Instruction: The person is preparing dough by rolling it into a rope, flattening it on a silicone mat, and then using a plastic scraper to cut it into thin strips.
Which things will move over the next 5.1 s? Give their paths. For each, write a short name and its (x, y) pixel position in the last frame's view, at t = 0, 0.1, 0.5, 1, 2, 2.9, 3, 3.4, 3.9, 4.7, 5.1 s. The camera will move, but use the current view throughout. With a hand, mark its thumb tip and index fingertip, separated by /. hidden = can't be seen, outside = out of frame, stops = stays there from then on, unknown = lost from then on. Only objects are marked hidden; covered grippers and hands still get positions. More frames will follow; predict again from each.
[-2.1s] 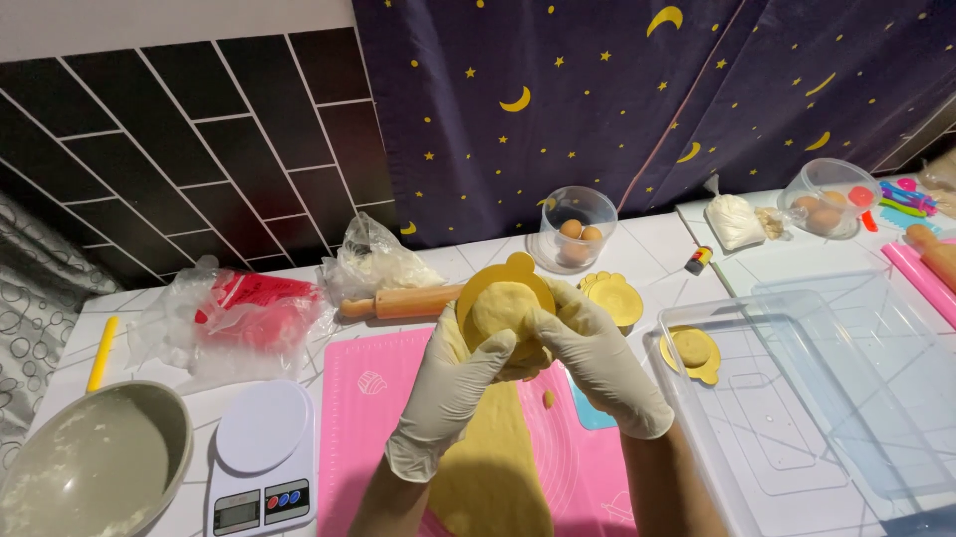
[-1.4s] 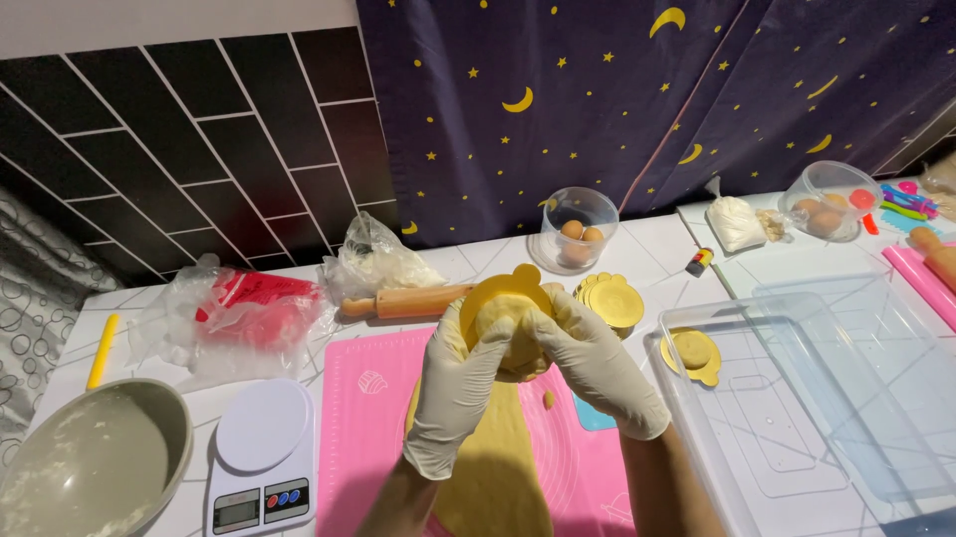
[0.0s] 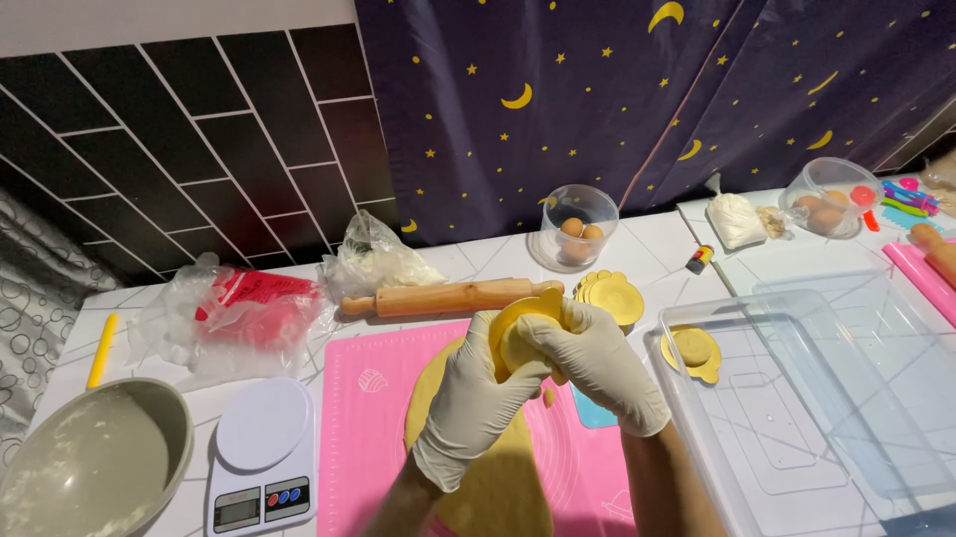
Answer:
round dough piece on a gold tabbed base: (526, 337) (527, 337) (517, 340) (515, 343) (518, 337) (510, 331) (508, 327) (481, 304) (489, 310) (507, 349) (512, 351)
left hand: (549, 359)/(525, 329) (554, 360)/(526, 329) (527, 334)/(518, 314) (501, 320)/(515, 311) (541, 347)/(526, 314) (505, 323)/(504, 305) (513, 330)/(504, 299) (496, 319)/(478, 278) (436, 343)/(444, 308) (472, 311)/(498, 303) (475, 321)/(499, 302)
right hand: (529, 328)/(527, 344) (532, 326)/(540, 347) (540, 311)/(539, 354) (534, 311)/(532, 345) (538, 307)/(535, 341) (528, 317)/(526, 325) (547, 309)/(528, 296) (562, 359)/(509, 276) (561, 335)/(522, 263) (573, 332)/(498, 298) (565, 339)/(496, 301)

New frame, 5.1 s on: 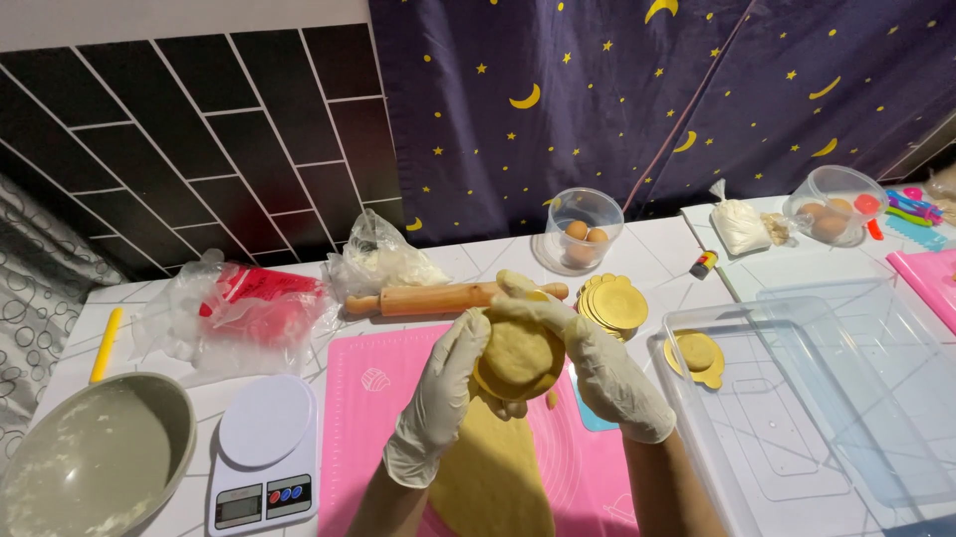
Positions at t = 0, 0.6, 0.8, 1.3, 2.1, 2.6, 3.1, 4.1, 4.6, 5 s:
round dough piece on a gold tabbed base: (518, 352) (536, 333) (539, 328) (537, 334) (533, 334) (521, 335) (519, 338) (517, 330) (512, 328) (526, 324)
left hand: (481, 321)/(505, 302) (547, 356)/(538, 300) (550, 345)/(532, 301) (543, 343)/(535, 309) (545, 352)/(531, 309) (538, 337)/(526, 306) (526, 331)/(519, 315) (518, 320)/(509, 299) (496, 310)/(500, 295) (504, 313)/(513, 325)
right hand: (574, 340)/(504, 301) (552, 305)/(551, 296) (557, 300)/(560, 303) (548, 307)/(545, 307) (552, 295)/(550, 321) (548, 309)/(529, 304) (533, 314)/(520, 316) (545, 296)/(545, 325) (527, 313)/(516, 309) (580, 308)/(537, 271)

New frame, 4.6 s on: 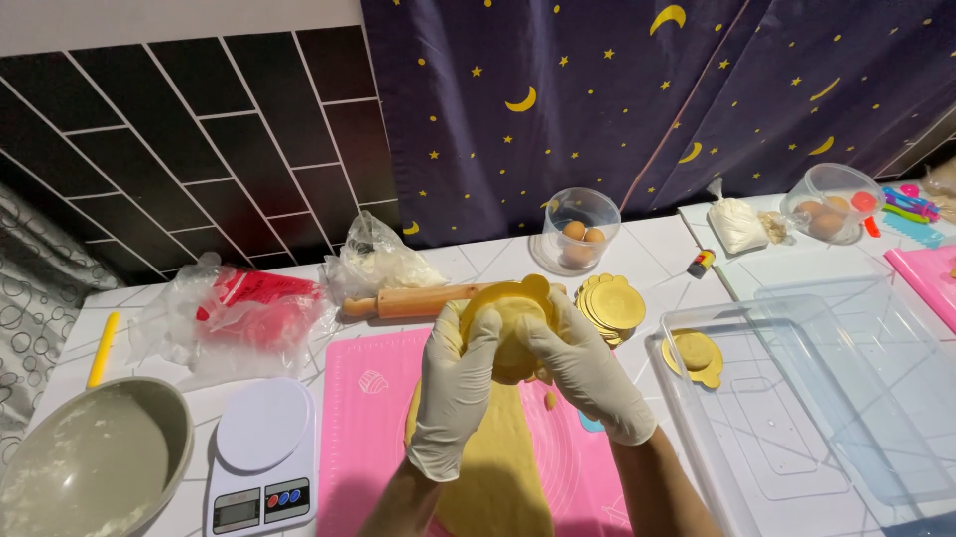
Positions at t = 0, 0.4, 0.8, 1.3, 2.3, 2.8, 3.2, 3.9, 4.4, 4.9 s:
round dough piece on a gold tabbed base: (509, 328) (523, 324) (519, 327) (523, 334) (523, 348) (514, 333) (519, 327) (520, 333) (504, 324) (502, 333)
left hand: (493, 310)/(497, 296) (501, 313)/(510, 325) (512, 321)/(515, 308) (530, 333)/(528, 313) (517, 328)/(531, 319) (511, 323)/(522, 318) (535, 336)/(532, 315) (511, 320)/(520, 308) (485, 305)/(501, 292) (467, 293)/(468, 291)
right hand: (524, 313)/(513, 309) (577, 308)/(534, 271) (544, 310)/(526, 297) (537, 307)/(526, 301) (545, 301)/(533, 326) (530, 307)/(517, 306) (554, 299)/(542, 323) (540, 308)/(527, 306) (563, 310)/(530, 262) (550, 315)/(500, 282)

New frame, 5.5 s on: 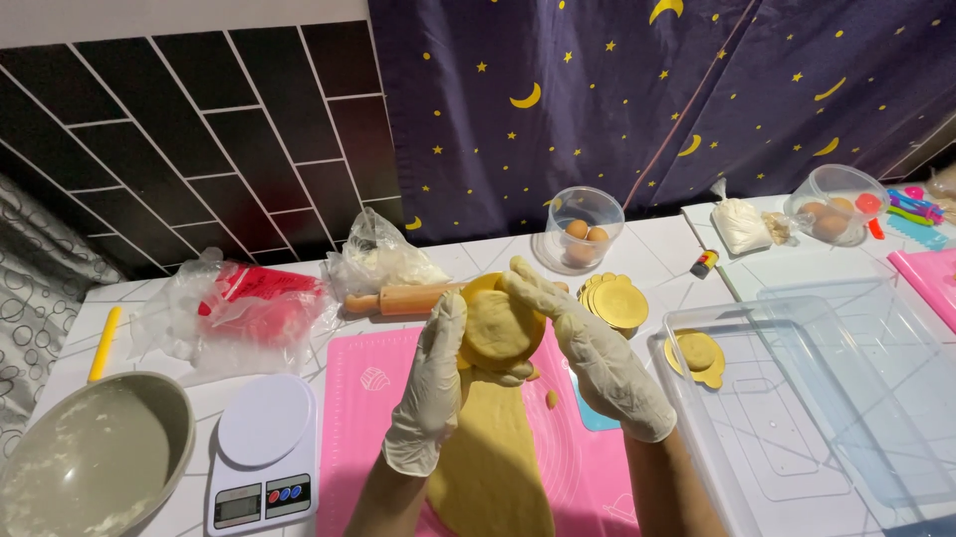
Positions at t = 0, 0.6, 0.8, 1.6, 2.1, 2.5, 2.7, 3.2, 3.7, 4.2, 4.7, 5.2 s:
round dough piece on a gold tabbed base: (497, 322) (495, 317) (489, 315) (501, 335) (528, 345) (525, 346) (524, 348) (522, 348) (523, 348) (523, 346) (520, 348) (523, 338)
left hand: (461, 294)/(477, 280) (452, 286)/(480, 274) (461, 273)/(477, 270) (503, 298)/(502, 281) (547, 357)/(552, 325) (538, 350)/(546, 308) (528, 332)/(546, 310) (527, 327)/(548, 304) (550, 363)/(545, 315) (542, 344)/(543, 313) (518, 326)/(532, 309) (539, 354)/(531, 303)
right hand: (558, 315)/(509, 274) (535, 319)/(505, 267) (534, 323)/(512, 261) (544, 316)/(505, 273) (534, 305)/(512, 303) (539, 303)/(508, 309) (541, 306)/(506, 306) (536, 308)/(509, 317) (531, 313)/(498, 309) (534, 317)/(499, 312) (536, 309)/(502, 296) (567, 291)/(518, 273)

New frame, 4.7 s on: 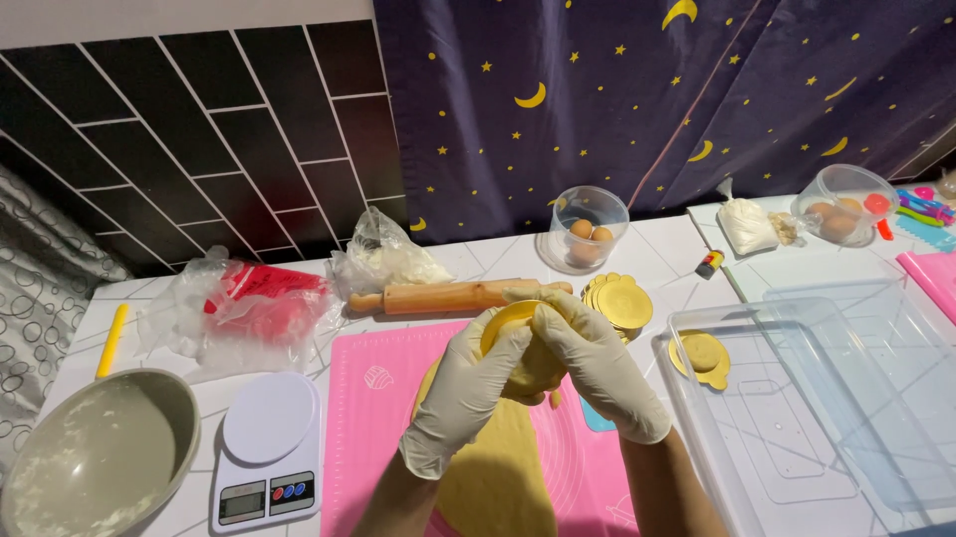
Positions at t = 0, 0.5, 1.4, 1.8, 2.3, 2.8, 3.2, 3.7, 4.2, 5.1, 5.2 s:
round dough piece on a gold tabbed base: (524, 348) (528, 338) (529, 364) (530, 356) (530, 346) (518, 344) (513, 342) (513, 338) (550, 311) (783, 357) (778, 350)
left hand: (522, 326)/(536, 309) (543, 354)/(535, 303) (500, 324)/(540, 318) (534, 345)/(551, 325) (543, 347)/(552, 307) (510, 321)/(530, 301) (503, 318)/(520, 307) (488, 304)/(490, 293) (433, 301)/(448, 298) (434, 311)/(450, 309) (435, 311)/(451, 307)
right hand: (540, 309)/(507, 295) (571, 291)/(523, 273) (570, 314)/(503, 317) (577, 329)/(506, 305) (529, 322)/(507, 309) (554, 295)/(554, 337) (535, 315)/(533, 330) (545, 305)/(539, 328) (590, 292)/(585, 307) (802, 368)/(798, 380) (795, 364)/(788, 373)

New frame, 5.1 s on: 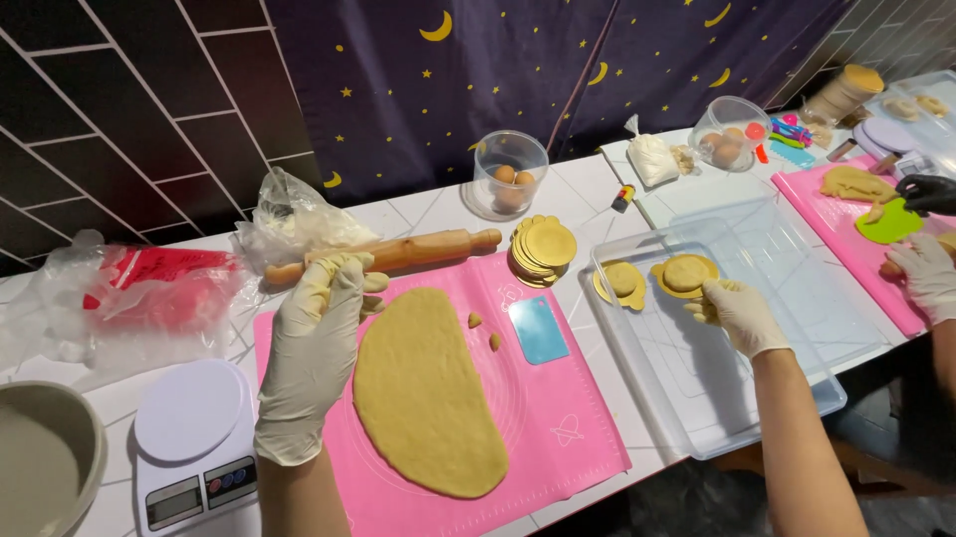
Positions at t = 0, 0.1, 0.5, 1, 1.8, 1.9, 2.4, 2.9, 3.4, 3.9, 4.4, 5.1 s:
round dough piece on a gold tabbed base: (686, 274) (682, 270) (666, 269) (661, 268) (666, 269) (665, 268) stops
small dough scrap: (474, 319) (474, 319) (474, 319) (474, 319) (474, 319) (474, 319) (468, 325) (463, 329) (463, 326) (449, 353) (453, 343) (463, 330)
small dough scrap: (494, 342) (494, 342) (494, 342) (494, 342) (494, 342) (494, 342) (483, 338) (474, 334) (471, 326) (457, 353) (459, 344) (471, 330)
left hand: (351, 267)/(370, 264) (352, 266)/(370, 261) (351, 265)/(365, 257) (359, 270)/(369, 261) (368, 271)/(376, 261) (374, 275)/(383, 264) (382, 290)/(390, 368) (429, 326)/(432, 347) (479, 359)/(466, 321) (463, 358)/(452, 347) (465, 358)/(451, 347) (397, 392)/(385, 367)
right hand: (702, 283)/(699, 293) (696, 280)/(691, 289) (676, 282)/(692, 268) (664, 270)/(684, 265) (656, 275)/(683, 265) (645, 272)/(666, 265) (501, 348)/(467, 315) (461, 338)/(464, 324) (453, 326)/(461, 325) (455, 354)/(451, 353) (455, 347)/(458, 355) (474, 330)/(475, 326)

